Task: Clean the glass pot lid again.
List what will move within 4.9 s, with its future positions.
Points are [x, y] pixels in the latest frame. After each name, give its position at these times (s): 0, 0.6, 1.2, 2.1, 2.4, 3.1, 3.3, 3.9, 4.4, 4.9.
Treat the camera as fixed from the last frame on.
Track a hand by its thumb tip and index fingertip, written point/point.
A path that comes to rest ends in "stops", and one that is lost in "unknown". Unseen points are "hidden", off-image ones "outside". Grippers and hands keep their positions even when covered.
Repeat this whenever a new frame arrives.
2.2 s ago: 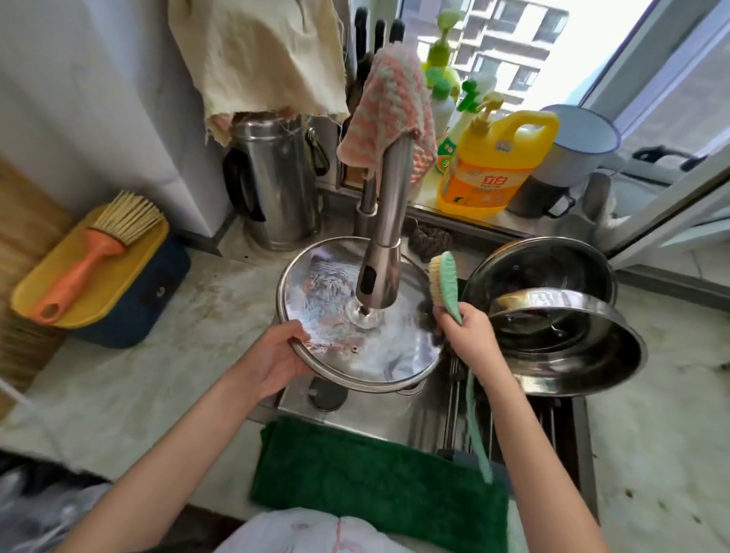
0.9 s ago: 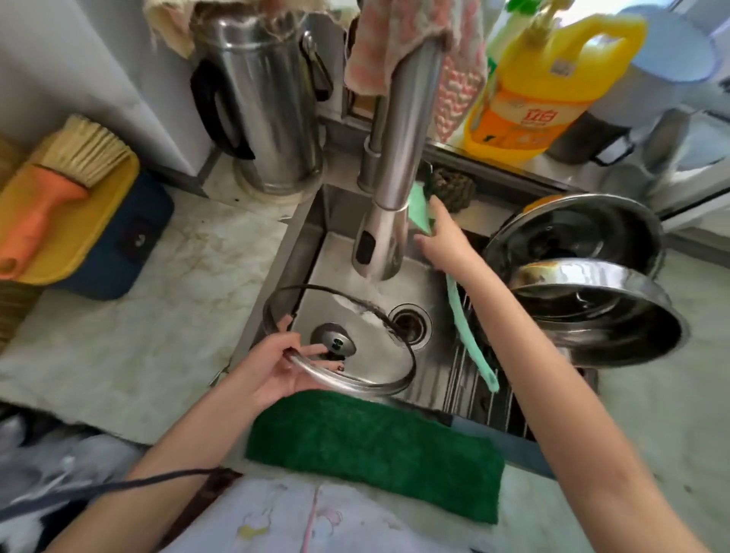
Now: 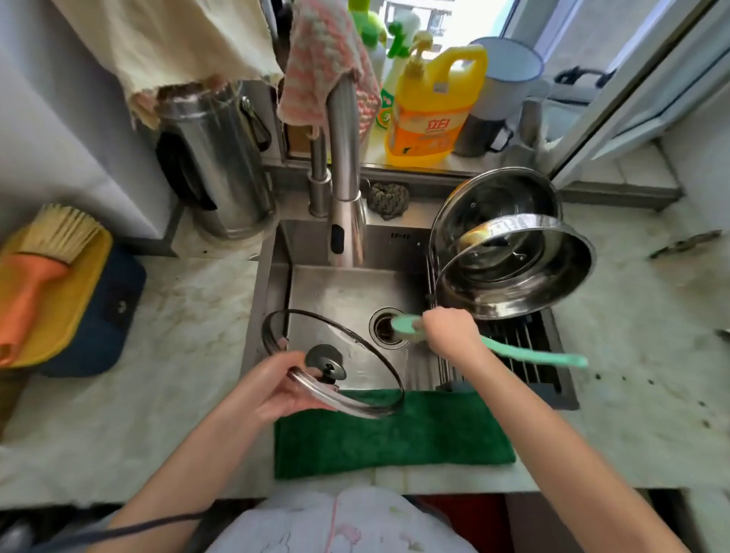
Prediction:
glass pot lid: [333, 363] [340, 372] [421, 361] [426, 365] [417, 361] [409, 312] [435, 296] [469, 319] [490, 337] [467, 344]
green long-handled dish brush: [485, 343] [490, 356] [622, 306] [580, 303] stops
left hand: [314, 365]/[309, 356] [323, 381]/[320, 366] [415, 388]/[376, 347] [412, 391]/[381, 349] [403, 407]/[383, 346] [373, 371]/[355, 345] [394, 361]/[368, 342] [394, 262]/[423, 276] [448, 351]/[417, 287] [426, 344]/[414, 328]
right hand: [434, 320]/[417, 304] [444, 332]/[409, 307] [632, 271]/[639, 273] [567, 296]/[562, 284] [463, 340]/[450, 343] [468, 272]/[463, 271] [477, 263]/[466, 249] [554, 320]/[535, 304] [525, 351]/[528, 350] [548, 331]/[521, 319]

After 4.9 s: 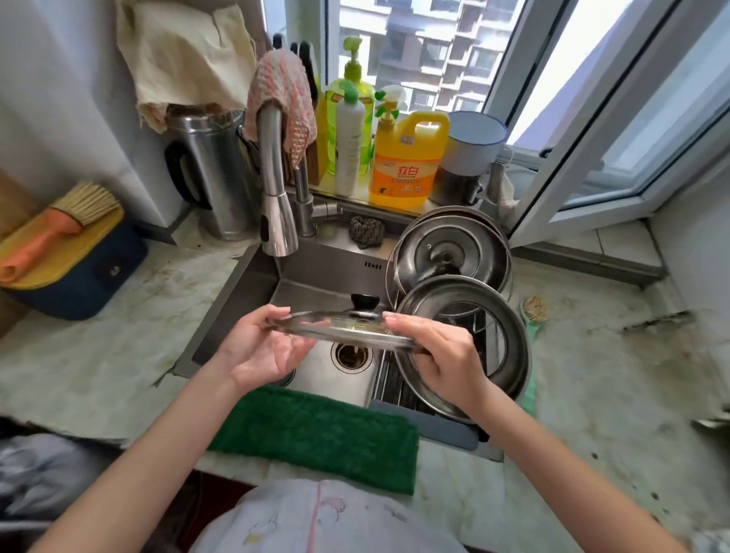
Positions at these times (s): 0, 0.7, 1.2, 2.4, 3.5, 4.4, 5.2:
glass pot lid: [346, 330] [447, 360] [451, 362] [439, 364] [445, 351] [438, 348] [431, 380]
stainless steel steamer ring: [463, 348] [468, 339] [481, 307] [478, 290] [462, 295] [465, 297] [512, 275]
left hand: [297, 312]/[322, 319] [463, 285]/[484, 249] [450, 276]/[487, 261] [427, 268]/[468, 256] [421, 267]/[455, 252] [412, 272]/[428, 258] [428, 253]/[444, 225]
right hand: [418, 331]/[391, 313] [485, 357]/[470, 328] [494, 371]/[470, 341] [472, 357]/[456, 339] [472, 309]/[478, 294] [454, 312]/[463, 296] [471, 369]/[461, 359]

